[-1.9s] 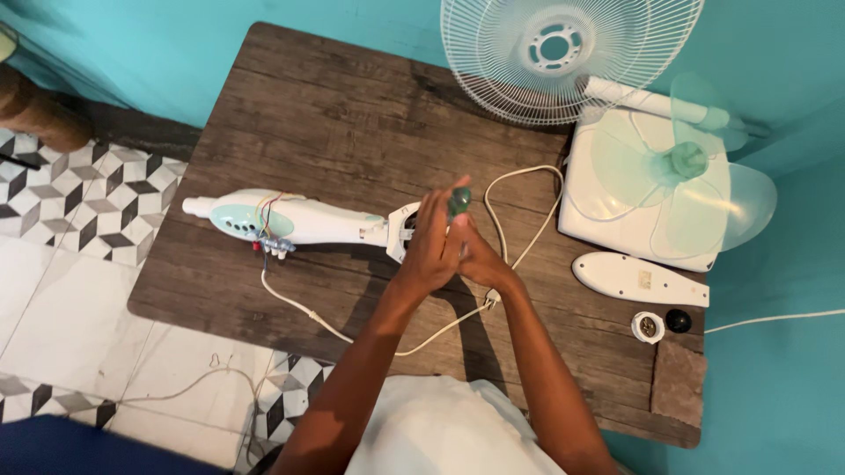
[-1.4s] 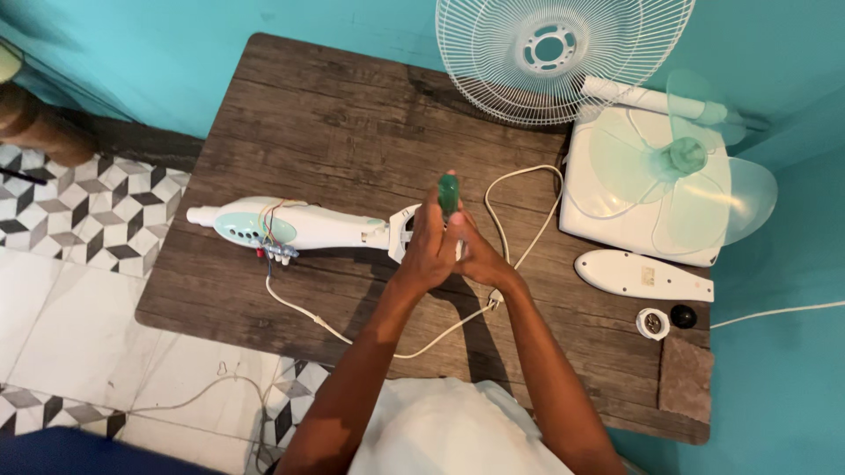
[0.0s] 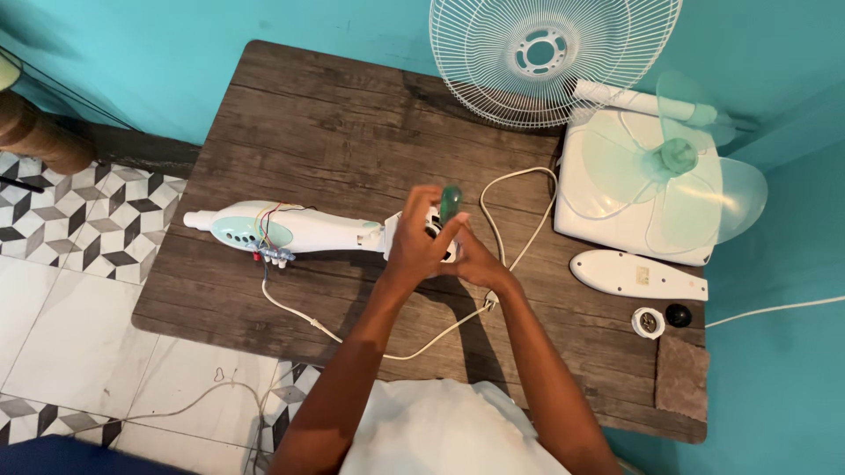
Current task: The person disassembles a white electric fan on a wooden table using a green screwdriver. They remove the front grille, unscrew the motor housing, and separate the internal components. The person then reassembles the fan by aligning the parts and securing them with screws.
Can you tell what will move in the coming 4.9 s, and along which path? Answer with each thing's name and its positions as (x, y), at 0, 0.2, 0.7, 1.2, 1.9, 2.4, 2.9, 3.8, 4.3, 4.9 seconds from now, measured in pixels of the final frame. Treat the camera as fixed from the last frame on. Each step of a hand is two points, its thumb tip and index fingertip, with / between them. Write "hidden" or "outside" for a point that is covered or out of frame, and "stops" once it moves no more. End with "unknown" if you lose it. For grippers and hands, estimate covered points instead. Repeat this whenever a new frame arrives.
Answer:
green-handled screwdriver: (449, 207) (435, 210) (444, 210) (451, 212) (435, 222) (438, 226) (443, 234) (416, 326) (438, 314) (438, 314)
left hand: (462, 217)/(444, 194) (459, 210)/(443, 202) (462, 217)/(438, 200) (468, 218)/(448, 203) (464, 215)/(432, 196) (467, 216)/(439, 205) (468, 227)/(454, 208) (414, 310)/(418, 320) (451, 303)/(450, 309) (420, 252)/(426, 262)

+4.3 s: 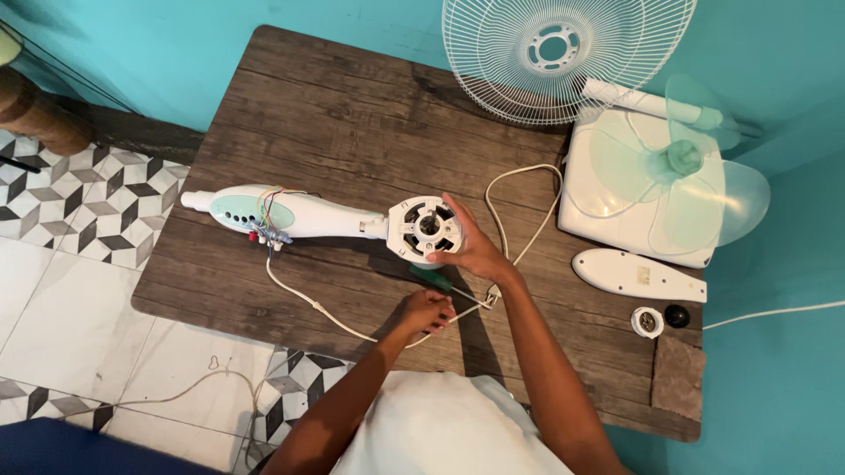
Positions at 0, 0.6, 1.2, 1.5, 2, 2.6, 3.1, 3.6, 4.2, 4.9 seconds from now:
left hand: (450, 296)/(448, 303) (423, 242)/(427, 253) (421, 242)/(425, 258) (427, 243)/(428, 259) (425, 243)/(430, 256) (427, 242)/(438, 245) (426, 240)/(435, 245) (430, 241)/(444, 248) (459, 256)/(467, 237) (438, 254)/(410, 225)
right hand: (429, 261)/(443, 195) (432, 265)/(444, 195) (431, 263)/(443, 195) (431, 262)/(443, 195) (433, 262)/(444, 195) (434, 256)/(435, 242) (443, 256)/(433, 247) (452, 243)/(455, 212) (464, 239)/(445, 218) (458, 219)/(442, 211)

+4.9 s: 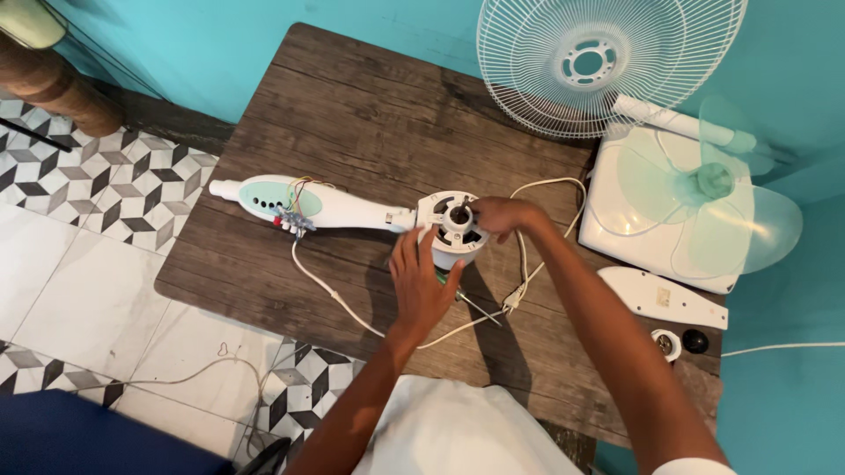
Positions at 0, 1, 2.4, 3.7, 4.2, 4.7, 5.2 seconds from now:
white fan column with motor housing: (360, 211) (359, 216) (362, 218) (355, 217) (353, 219) (344, 215) (339, 209)
round white slotted motor cover: (454, 220) (455, 227) (454, 228) (451, 231) (454, 235) (446, 236) (446, 242)
left hand: (460, 261)/(434, 231) (469, 258)/(444, 213) (451, 211)/(444, 223) (427, 233)/(413, 217) (432, 234)/(417, 217) (409, 220)/(410, 218) (410, 221)/(411, 223)
right hand: (479, 227)/(462, 218) (479, 231)/(464, 223) (442, 254)/(469, 216) (444, 258)/(480, 202) (426, 197)/(452, 212) (416, 225)/(418, 216) (410, 223)/(421, 216)

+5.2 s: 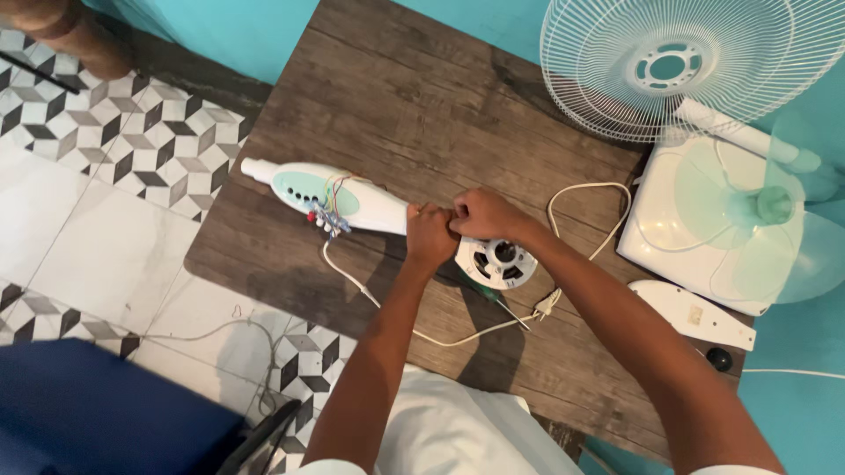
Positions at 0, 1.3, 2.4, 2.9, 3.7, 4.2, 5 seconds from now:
round white slotted motor cover: (499, 256) (497, 245) (499, 214) (500, 217) (496, 219) (494, 229) (497, 233)
left hand: (455, 223)/(455, 225) (467, 264)/(469, 216) (469, 247)/(465, 205) (468, 243)/(465, 202) (469, 254)/(466, 198) (467, 255)/(471, 199) (487, 242)/(491, 192)
right hand: (458, 228)/(470, 221) (455, 190)/(482, 210) (466, 251)/(480, 235) (458, 241)/(488, 240) (560, 231)/(552, 238) (526, 255)/(522, 267) (524, 254)/(517, 258)

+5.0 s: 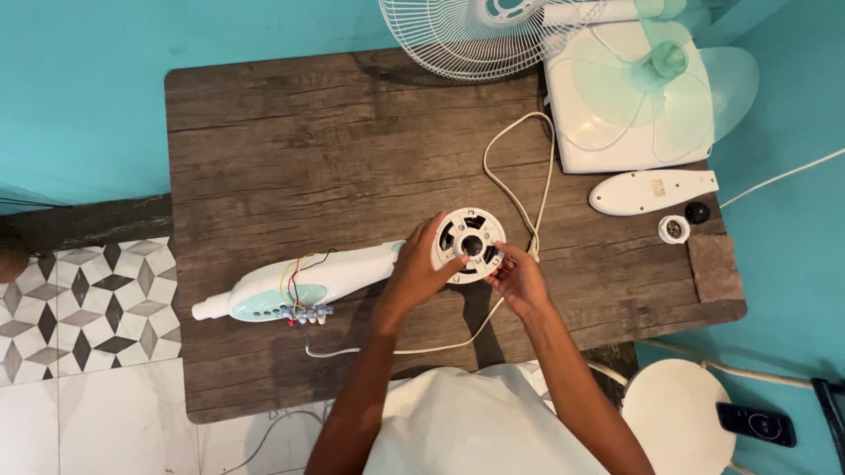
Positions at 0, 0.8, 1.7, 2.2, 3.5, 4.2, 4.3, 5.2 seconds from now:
white fan column with motor housing: (359, 267) (359, 276) (347, 273) (347, 272) (349, 268) (348, 273) (348, 274) (342, 269)
round white slotted motor cover: (469, 245) (472, 261) (454, 248) (455, 249) (454, 251) (447, 255) stops
left hand: (466, 262)/(442, 213) (471, 283)/(443, 230) (444, 267)/(439, 237) (459, 257)/(452, 239) (435, 266)/(427, 258) (441, 274)/(432, 259) (444, 270)/(432, 258) (448, 249)/(427, 255)
right hand: (501, 244)/(496, 250) (505, 241)/(504, 244) (472, 240)/(475, 221) (471, 240)/(470, 219) (446, 253)/(440, 241) (449, 263)/(447, 248) (437, 239)/(433, 220) (392, 227)/(414, 164)

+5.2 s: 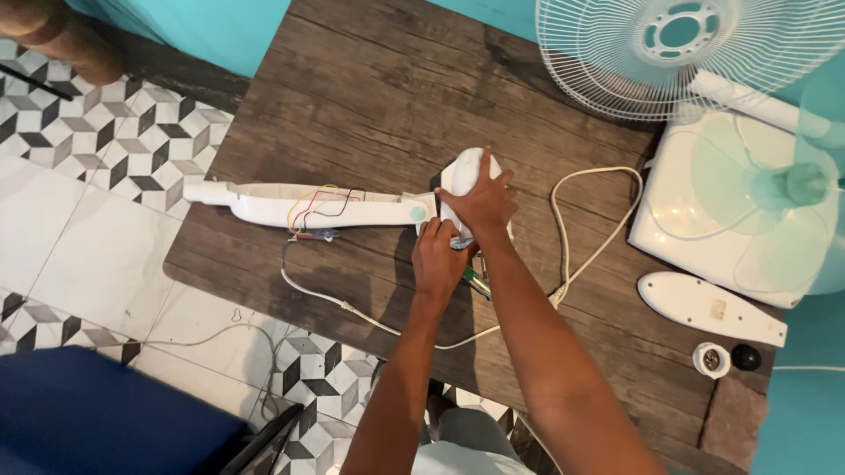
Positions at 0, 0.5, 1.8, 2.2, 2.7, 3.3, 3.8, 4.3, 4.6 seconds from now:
round white slotted motor cover: (467, 243) (474, 247) (484, 294) (498, 307) (558, 354) (640, 376) (688, 380) (648, 367) (641, 360)
left hand: (477, 242)/(454, 236) (473, 240)/(449, 242) (459, 286)/(458, 278) (467, 289)/(470, 282) (531, 345)/(541, 348) (651, 424)/(656, 396) (707, 438)/(719, 388) (635, 361)/(632, 351) (620, 350)/(618, 342)
right hand: (437, 195)/(491, 146) (436, 192)/(486, 150) (510, 292)/(511, 284) (529, 317)/(529, 306) (590, 363)/(586, 349) (653, 363)/(625, 348) (692, 361)/(669, 347) (680, 358)/(659, 345) (676, 373)/(669, 353)

